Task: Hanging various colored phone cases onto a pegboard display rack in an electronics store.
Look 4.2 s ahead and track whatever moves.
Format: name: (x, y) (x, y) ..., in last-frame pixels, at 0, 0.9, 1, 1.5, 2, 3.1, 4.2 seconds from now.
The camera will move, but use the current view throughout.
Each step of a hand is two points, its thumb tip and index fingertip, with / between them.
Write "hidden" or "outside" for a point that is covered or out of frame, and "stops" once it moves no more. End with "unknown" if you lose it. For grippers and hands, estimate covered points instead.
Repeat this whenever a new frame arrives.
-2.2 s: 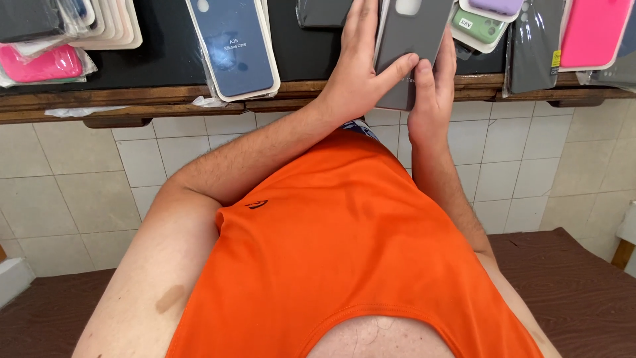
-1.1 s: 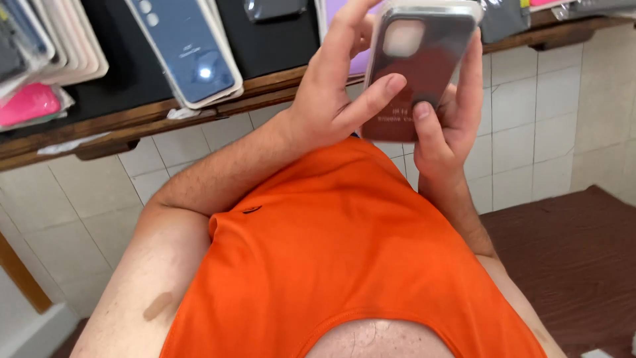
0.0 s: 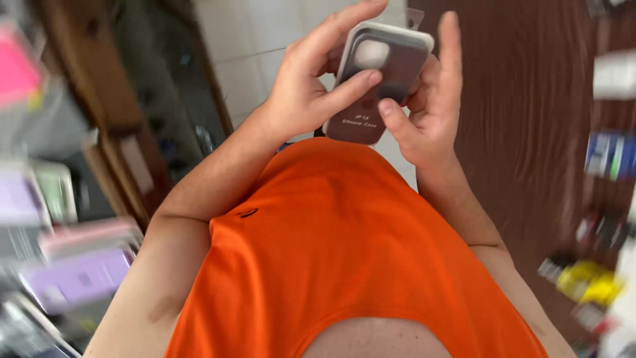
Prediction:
dark gray phone case: (376, 85) (494, 191) (527, 200) (617, 187) outside hidden hidden
left hand: (379, 72)/(378, 8) (500, 194)/(551, 171) (533, 201)/(596, 177) (627, 184)/outside outside unknown
right hand: (385, 98)/(454, 22) (476, 193)/(542, 185) (507, 201)/(584, 194) (598, 187)/outside outside unknown

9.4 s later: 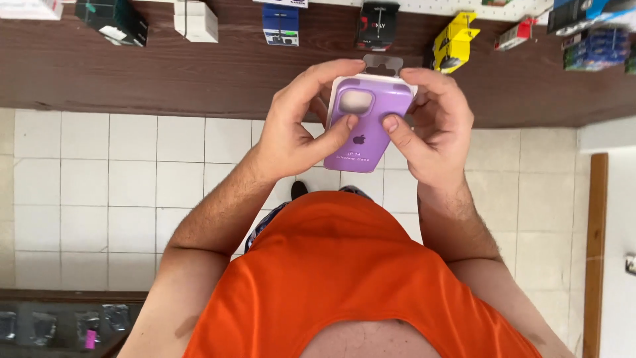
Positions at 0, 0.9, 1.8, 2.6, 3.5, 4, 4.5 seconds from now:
purple phone case: (366, 123) (476, 13) hidden hidden hidden hidden hidden
left hand: (353, 114)/(357, 69) (470, 7)/outside unknown
right hand: (387, 115)/(407, 76) (503, 7)/outside unknown

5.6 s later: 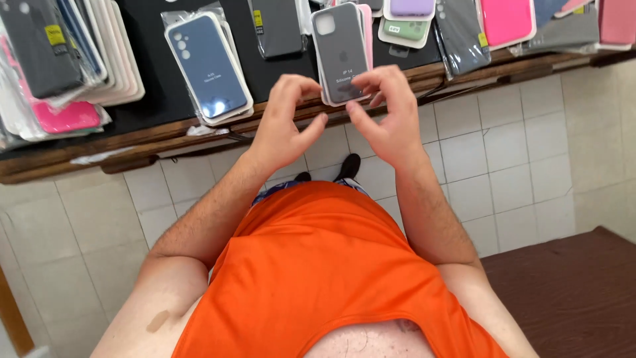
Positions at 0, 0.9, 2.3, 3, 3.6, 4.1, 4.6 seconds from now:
dark gray phone case: (340, 53) (347, 43) (319, 98) (336, 119) (452, 187) (558, 258) (508, 357)
left hand: (324, 112)/(320, 90) (338, 73)/(319, 36) (320, 88)/(307, 42) (342, 116)/(337, 70) (462, 180)/(487, 133) (546, 246)/(595, 223) (499, 348)/outside
right hand: (350, 100)/(355, 82) (362, 58)/(363, 16) (334, 85)/(330, 37) (361, 91)/(356, 51) (490, 147)/(485, 139) (550, 254)/(605, 240) (487, 349)/outside

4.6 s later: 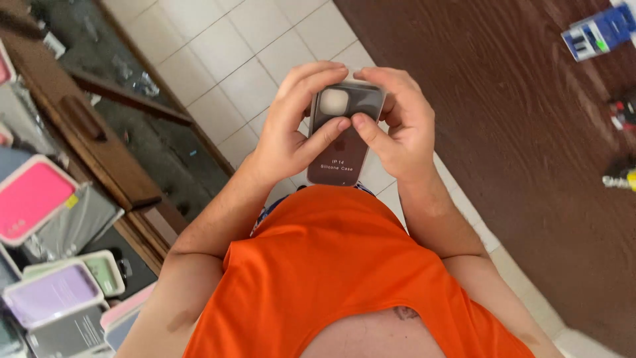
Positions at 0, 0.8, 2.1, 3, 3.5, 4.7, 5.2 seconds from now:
dark gray phone case: (343, 133) (564, 255) outside hidden hidden hidden hidden
left hand: (346, 118)/(343, 74) (568, 247)/(627, 217) outside unknown
right hand: (356, 114)/(364, 77) (582, 244)/(634, 232) outside unknown

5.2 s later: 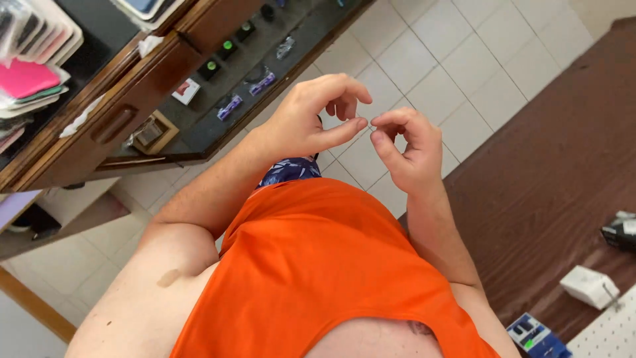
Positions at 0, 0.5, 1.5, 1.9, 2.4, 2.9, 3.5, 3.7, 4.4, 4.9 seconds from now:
lavender blue phone case: hidden outside outside outside (499, 53) (428, 250) outside outside outside outside
left hand: (363, 118)/(369, 102) outside outside outside (473, 73)/(567, 40) (413, 239)/(489, 282) outside outside outside outside
right hand: (376, 129)/(375, 120) outside outside outside (490, 75)/(563, 79) (412, 250)/(454, 303) outside outside outside outside

